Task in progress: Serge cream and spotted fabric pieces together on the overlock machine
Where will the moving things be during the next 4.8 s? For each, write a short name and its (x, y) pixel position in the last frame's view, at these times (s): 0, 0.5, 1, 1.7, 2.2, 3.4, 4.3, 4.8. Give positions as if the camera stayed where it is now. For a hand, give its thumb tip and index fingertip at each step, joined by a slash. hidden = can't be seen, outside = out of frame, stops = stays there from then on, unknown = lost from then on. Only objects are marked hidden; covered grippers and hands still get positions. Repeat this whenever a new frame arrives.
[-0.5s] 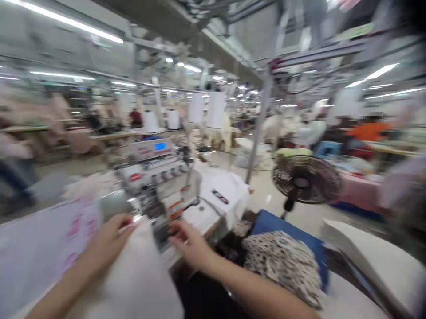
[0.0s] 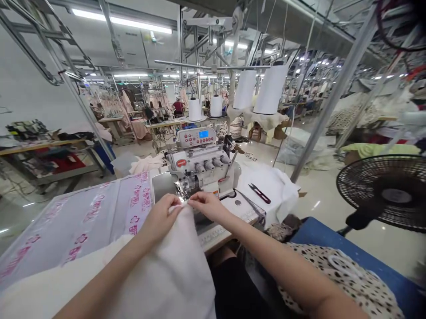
cream fleece garment piece with spotted panel: (156, 270) (158, 276) (155, 285) (165, 265) (174, 255) (175, 255) (163, 245) (146, 256)
left hand: (180, 206)/(179, 206) (180, 203)/(179, 202) (176, 198)/(177, 197) (177, 195)/(177, 194) (187, 210)/(188, 206) (179, 205)/(178, 206) (168, 174)/(172, 170) unknown
right hand: (189, 203)/(189, 204) (189, 202)/(193, 202) (195, 196)/(195, 198) (196, 210)/(191, 202) (199, 245)/(209, 250) (210, 274)/(226, 279) (190, 225)/(198, 231) outside/(195, 310)

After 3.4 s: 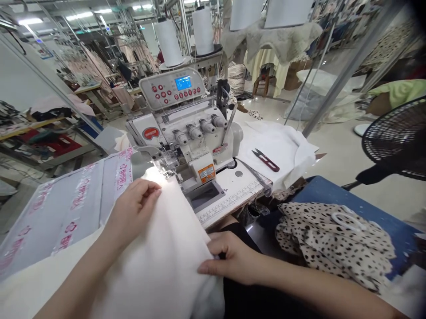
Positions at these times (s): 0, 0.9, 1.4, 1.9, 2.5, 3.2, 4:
cream fleece garment piece with spotted panel: (153, 257) (144, 239) (128, 250) (114, 273) (131, 271) (131, 285) (142, 285)
left hand: (158, 191)/(158, 191) (143, 150)/(149, 145) unknown
right hand: (200, 274)/(221, 273) (173, 215)/(187, 218) (199, 306)/(192, 289) outside outside/(190, 293) outside outside

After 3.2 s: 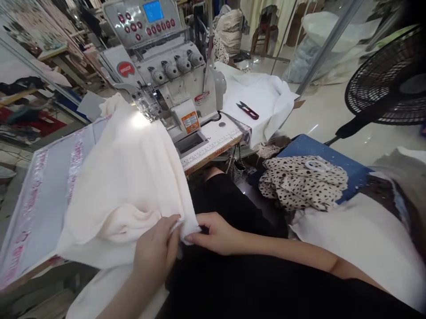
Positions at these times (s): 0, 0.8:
left hand: (175, 226)/(177, 221) (179, 233)/(186, 225)
right hand: (187, 241)/(186, 239) (191, 225)/(203, 232)

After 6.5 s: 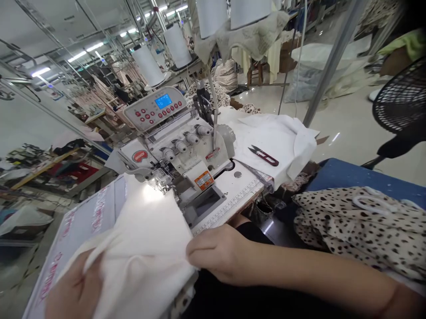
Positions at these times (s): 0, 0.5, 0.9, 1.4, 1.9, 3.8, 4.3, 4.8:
cream fleece garment piece with spotted panel: (140, 248) (147, 247) (141, 243) (126, 242) (119, 233) (139, 262) (130, 269) (116, 265)
right hand: (201, 254)/(197, 268) (206, 256)/(201, 268) (198, 240)/(194, 252) (184, 210)/(175, 218) (177, 231)/(177, 219) (203, 283)/(206, 281) (204, 256)/(193, 247) (173, 248)/(165, 254)

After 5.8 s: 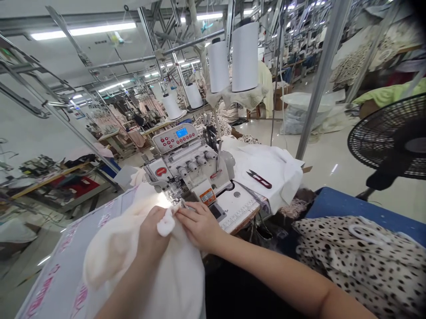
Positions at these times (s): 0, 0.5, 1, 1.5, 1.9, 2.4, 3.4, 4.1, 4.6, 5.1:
cream fleece garment piece with spotted panel: (140, 253) (142, 257) (143, 259) (145, 260) (142, 256) (144, 255) (154, 262) (163, 268) (160, 260) (154, 256)
left hand: (171, 214)/(172, 221) (174, 222)/(179, 217) (177, 226)/(182, 216) (177, 226)/(181, 224) (178, 246)/(189, 233) (177, 224)/(184, 219) (190, 299)/outside (146, 225)/(133, 241) (139, 214)/(127, 229) outside/(196, 314)
right hand: (184, 226)/(174, 215) (190, 228)/(187, 217) (190, 242)/(199, 243) (192, 234)/(198, 235) (193, 242)/(203, 245) (187, 225)/(196, 228) (198, 251)/(193, 263) (200, 263)/(194, 268) (189, 240)/(207, 246) outside

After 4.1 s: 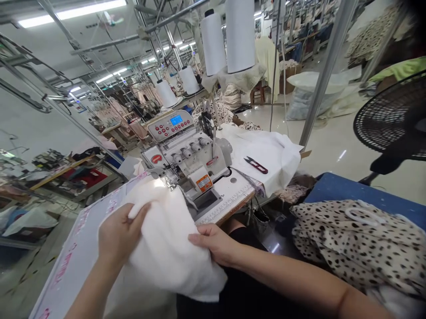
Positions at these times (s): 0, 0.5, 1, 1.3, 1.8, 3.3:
cream fleece garment piece with spotted panel: (160, 244) (158, 238) (152, 234) (153, 243) (152, 253) (146, 249)
left hand: (143, 208)/(133, 222) (138, 199)/(128, 213) (195, 313)/(190, 280) outside/(206, 303) outside/(202, 311) outside
right hand: (192, 239)/(188, 244) (183, 221)/(201, 226) (201, 308)/(204, 312) outside outside/(221, 314) (223, 313)/outside

